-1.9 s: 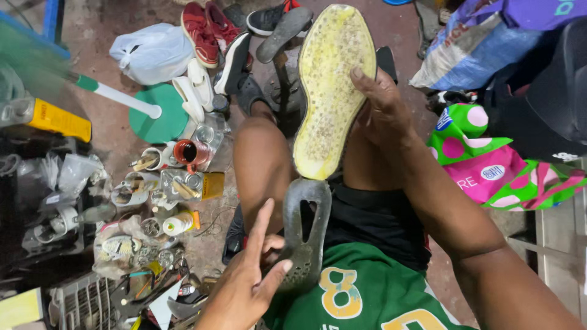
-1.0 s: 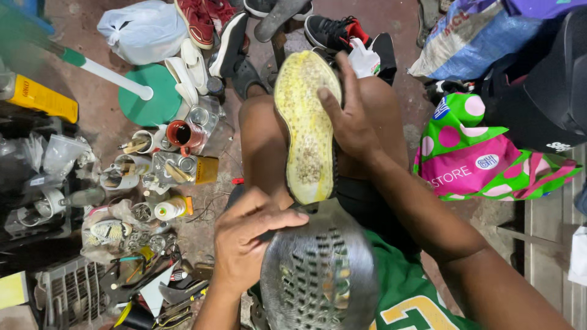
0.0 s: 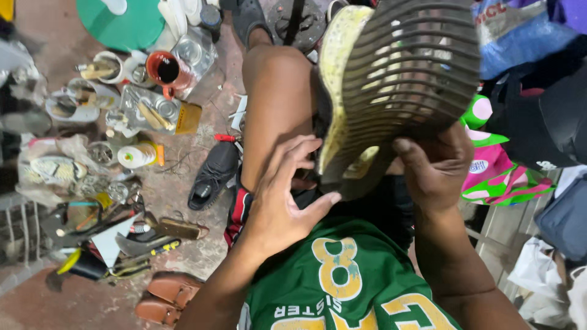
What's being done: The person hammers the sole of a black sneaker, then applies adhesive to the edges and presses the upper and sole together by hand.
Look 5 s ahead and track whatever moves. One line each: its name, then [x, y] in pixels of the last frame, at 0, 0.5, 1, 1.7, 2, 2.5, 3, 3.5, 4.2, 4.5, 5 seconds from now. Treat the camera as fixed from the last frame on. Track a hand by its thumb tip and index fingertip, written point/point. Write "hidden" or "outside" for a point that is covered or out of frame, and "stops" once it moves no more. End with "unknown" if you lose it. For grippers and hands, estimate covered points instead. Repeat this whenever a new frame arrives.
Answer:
black sneaker with ribbed rubber sole: [371, 105] [382, 111] [380, 110] [382, 115] [376, 106] [373, 101] [377, 100] [375, 99] [386, 102] [384, 104] [380, 107]
left hand: [335, 197]/[317, 140] [339, 192]/[328, 171] [333, 181]/[326, 177] [340, 177]/[329, 147] [355, 127]/[334, 123] [358, 114]/[344, 107] [361, 104]/[344, 103] [364, 99]/[349, 94] [322, 119]/[330, 105] [353, 154]/[344, 143] [352, 149]/[339, 139]
right hand: [404, 140]/[419, 114] [419, 134]/[434, 116] [403, 127]/[424, 105] [396, 129]/[413, 105] [388, 132]/[398, 103] [381, 161]/[396, 154] [391, 141]/[406, 138] [386, 135]/[404, 137] [406, 117]/[438, 88] [408, 121]/[441, 114] [400, 117]/[436, 119]

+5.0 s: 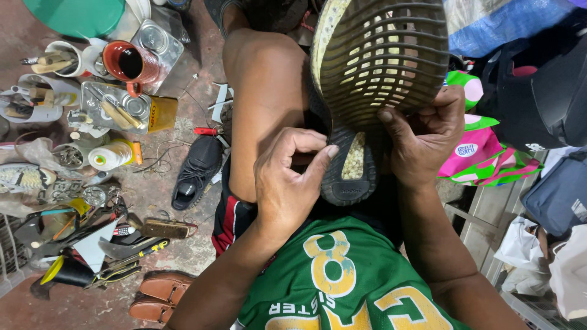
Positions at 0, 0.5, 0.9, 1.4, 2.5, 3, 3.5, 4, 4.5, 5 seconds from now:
black sneaker with ribbed rubber sole: [362, 99] [353, 100] [336, 83] [331, 82] [345, 88] [350, 92] [352, 89] [351, 92] [349, 94] [351, 107]
left hand: [333, 146]/[319, 137] [331, 97]/[310, 85] [302, 92]/[280, 92] [305, 91]/[282, 91] [289, 78]/[301, 44] [307, 98]/[301, 79] [303, 98]/[303, 89] [313, 100]/[306, 97] [316, 98]/[302, 68] [335, 87]/[327, 66]
right hand: [384, 108]/[423, 108] [376, 117]/[402, 101] [355, 159]/[372, 143] [347, 149]/[365, 143] [386, 76]/[399, 63] [388, 79]/[405, 65] [382, 74]/[399, 64] [381, 75]/[399, 63] [377, 78]/[395, 70] [368, 122]/[387, 99]

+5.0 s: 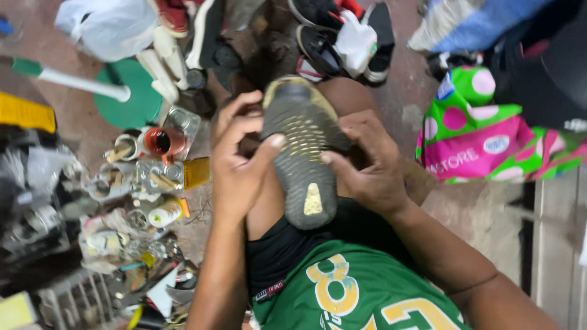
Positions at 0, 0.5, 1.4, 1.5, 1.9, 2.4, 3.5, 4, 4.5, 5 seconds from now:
black sneaker with ribbed rubber sole: [303, 148] [279, 156] [278, 163] [281, 164] [296, 171] [305, 176] [307, 178] [311, 184] [318, 184] [314, 191]
left hand: [282, 136]/[269, 122] [237, 168]/[227, 151] [244, 169]/[239, 159] [249, 172]/[244, 163] [272, 187]/[261, 180] [299, 204]/[285, 197] [293, 198]/[277, 193] [299, 203]/[286, 200] [294, 196]/[292, 187] [295, 201]/[293, 185]
right hand: [325, 156]/[334, 134] [319, 180]/[331, 169] [318, 181]/[334, 166] [320, 179]/[333, 160] [326, 174]/[340, 164] [321, 194]/[335, 161] [333, 184]/[354, 172] [340, 193]/[369, 179] [344, 188]/[371, 174] [341, 199]/[365, 175]

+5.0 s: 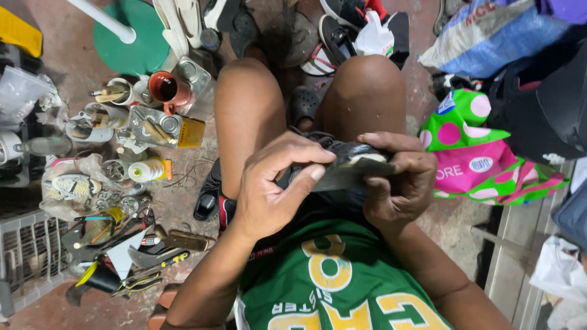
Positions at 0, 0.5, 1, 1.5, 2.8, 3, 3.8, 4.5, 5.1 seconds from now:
black sneaker with ribbed rubber sole: [344, 167] [335, 170] [344, 165] [340, 165] [317, 182] [318, 185] [326, 178] [331, 181] [329, 188]
left hand: [323, 173]/[326, 156] [339, 190]/[333, 170] [333, 199]/[318, 178] [335, 207]/[321, 187] [337, 180]/[328, 140] [334, 181]/[324, 141] [339, 159]/[329, 125] [346, 160]/[334, 129] [340, 159]/[341, 141]
right hand: [370, 180]/[395, 162] [343, 192]/[368, 170] [334, 192]/[348, 156] [342, 191]/[352, 166] [353, 150]/[336, 134] [343, 185]/[346, 149] [350, 159]/[354, 125] [361, 143]/[358, 129] [377, 148]/[369, 137]

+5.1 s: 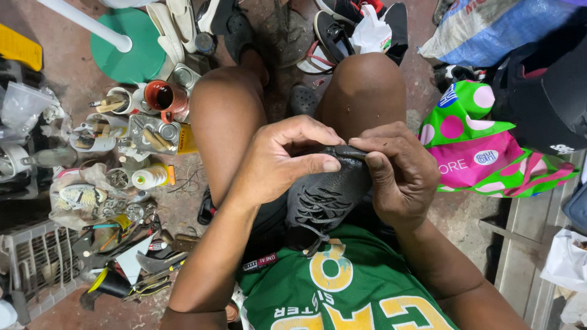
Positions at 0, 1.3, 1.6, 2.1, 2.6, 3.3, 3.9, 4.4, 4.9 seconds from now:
black sneaker with ribbed rubber sole: [323, 194] [327, 188] [328, 189] [333, 186] [335, 184] [335, 185] [342, 196] [347, 194] [355, 179]
left hand: [333, 164]/[333, 147] [329, 153]/[339, 144] [337, 159]/[339, 145] [345, 144]/[342, 131] [355, 156]/[341, 129] [342, 157]/[327, 136] [356, 173]/[341, 151] [354, 183]/[335, 154] [379, 188]/[364, 153]
right hand: [368, 153]/[361, 142] [357, 155]/[356, 144] [356, 155]/[356, 143] [357, 140]/[357, 131] [356, 138]/[355, 130] [365, 141]/[347, 136] [354, 162]/[361, 158] [382, 179]/[356, 149] [368, 169]/[352, 158]

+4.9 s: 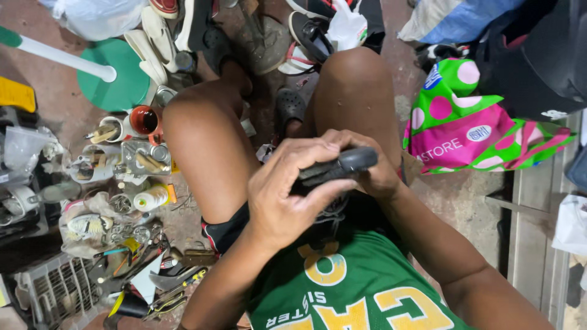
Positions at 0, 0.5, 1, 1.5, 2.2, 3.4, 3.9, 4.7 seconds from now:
black sneaker with ribbed rubber sole: [330, 179] [317, 183] [312, 184] [309, 186] [322, 108] [319, 51] outside outside
left hand: [351, 185]/[329, 153] [312, 150]/[296, 135] [298, 150]/[283, 132] [286, 148]/[284, 141] [293, 141]/[279, 96] [268, 75]/[250, 62] [266, 65]/[247, 48] [269, 54]/[257, 41]
right hand: [345, 167]/[331, 157] [317, 161]/[315, 152] [310, 164]/[309, 152] [307, 178]/[304, 153] [360, 140]/[328, 137] [359, 65]/[327, 71] outside outside

